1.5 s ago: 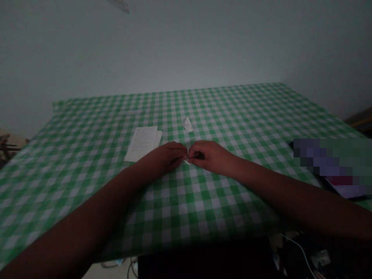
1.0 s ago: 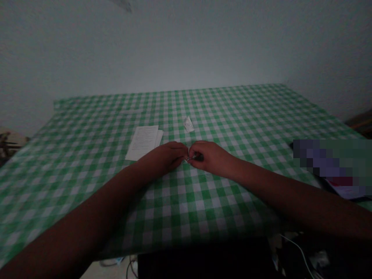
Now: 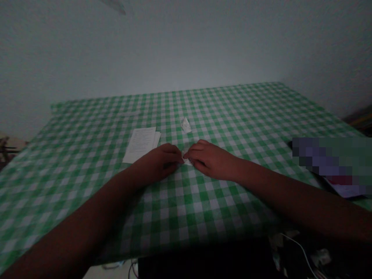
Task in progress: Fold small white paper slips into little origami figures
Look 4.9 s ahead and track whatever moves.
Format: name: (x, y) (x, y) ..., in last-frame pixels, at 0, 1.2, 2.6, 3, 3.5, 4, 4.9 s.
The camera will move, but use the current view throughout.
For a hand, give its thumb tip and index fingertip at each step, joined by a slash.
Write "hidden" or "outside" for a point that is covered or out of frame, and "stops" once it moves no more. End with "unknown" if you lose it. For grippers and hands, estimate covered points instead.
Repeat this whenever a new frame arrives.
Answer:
left hand: (176, 165)/(184, 165) (181, 162)/(190, 160) (188, 166)/(189, 165) (188, 167)/(188, 165) (188, 166)/(188, 164) (189, 167)/(189, 165) (186, 164)/(189, 166)
right hand: (192, 162)/(184, 162) (195, 164)/(191, 164) (195, 159)/(194, 153) (191, 160)/(194, 154) (197, 147)/(200, 146) (192, 159)/(196, 155) (189, 172)/(194, 160)

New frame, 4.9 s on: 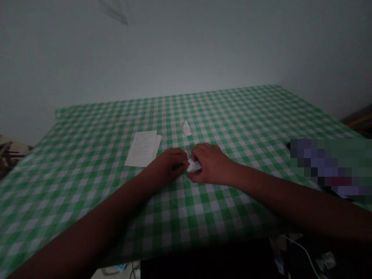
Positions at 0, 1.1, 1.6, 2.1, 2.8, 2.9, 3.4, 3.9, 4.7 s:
left hand: (187, 167)/(190, 169) (182, 160)/(182, 155) (187, 176)/(190, 167) (189, 174)/(189, 169) (189, 167)/(189, 167) (188, 165)/(190, 165) (189, 164)/(191, 156) (188, 163)/(190, 153) (187, 162)/(187, 155)
right hand: (190, 175)/(195, 163) (197, 156)/(195, 158) (199, 175)/(193, 169) (206, 174)/(201, 176) (202, 168)/(201, 168) (200, 165)/(200, 169) (200, 161)/(200, 166) (200, 162)/(200, 165) (202, 165)/(200, 166)

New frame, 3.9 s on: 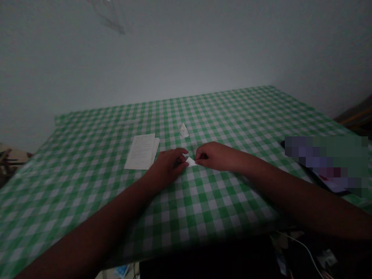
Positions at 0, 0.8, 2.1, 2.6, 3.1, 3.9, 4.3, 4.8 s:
small white folded paper slip: (191, 161) (190, 161) (190, 162) (187, 162) (185, 165) (189, 167) stops
left hand: (187, 164)/(188, 154) (186, 162)/(186, 155) (185, 163)/(185, 157) (184, 165)/(186, 155) (181, 170)/(187, 167) (183, 171)/(186, 163) (182, 167)/(185, 167) (182, 165)/(184, 166)
right hand: (198, 162)/(198, 164) (200, 165)/(198, 165) (199, 165)/(200, 164) (195, 169)/(188, 167) (193, 172)/(188, 166) (191, 169)/(189, 169) stops

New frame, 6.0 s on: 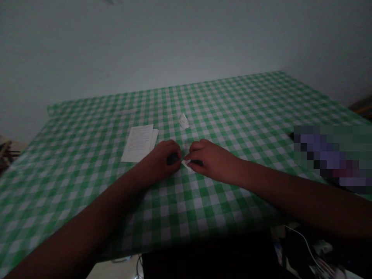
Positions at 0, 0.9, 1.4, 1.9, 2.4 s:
left hand: (179, 162)/(181, 159) (176, 166)/(183, 165) (174, 168)/(185, 164) (173, 169)/(185, 164) (176, 166)/(185, 162)

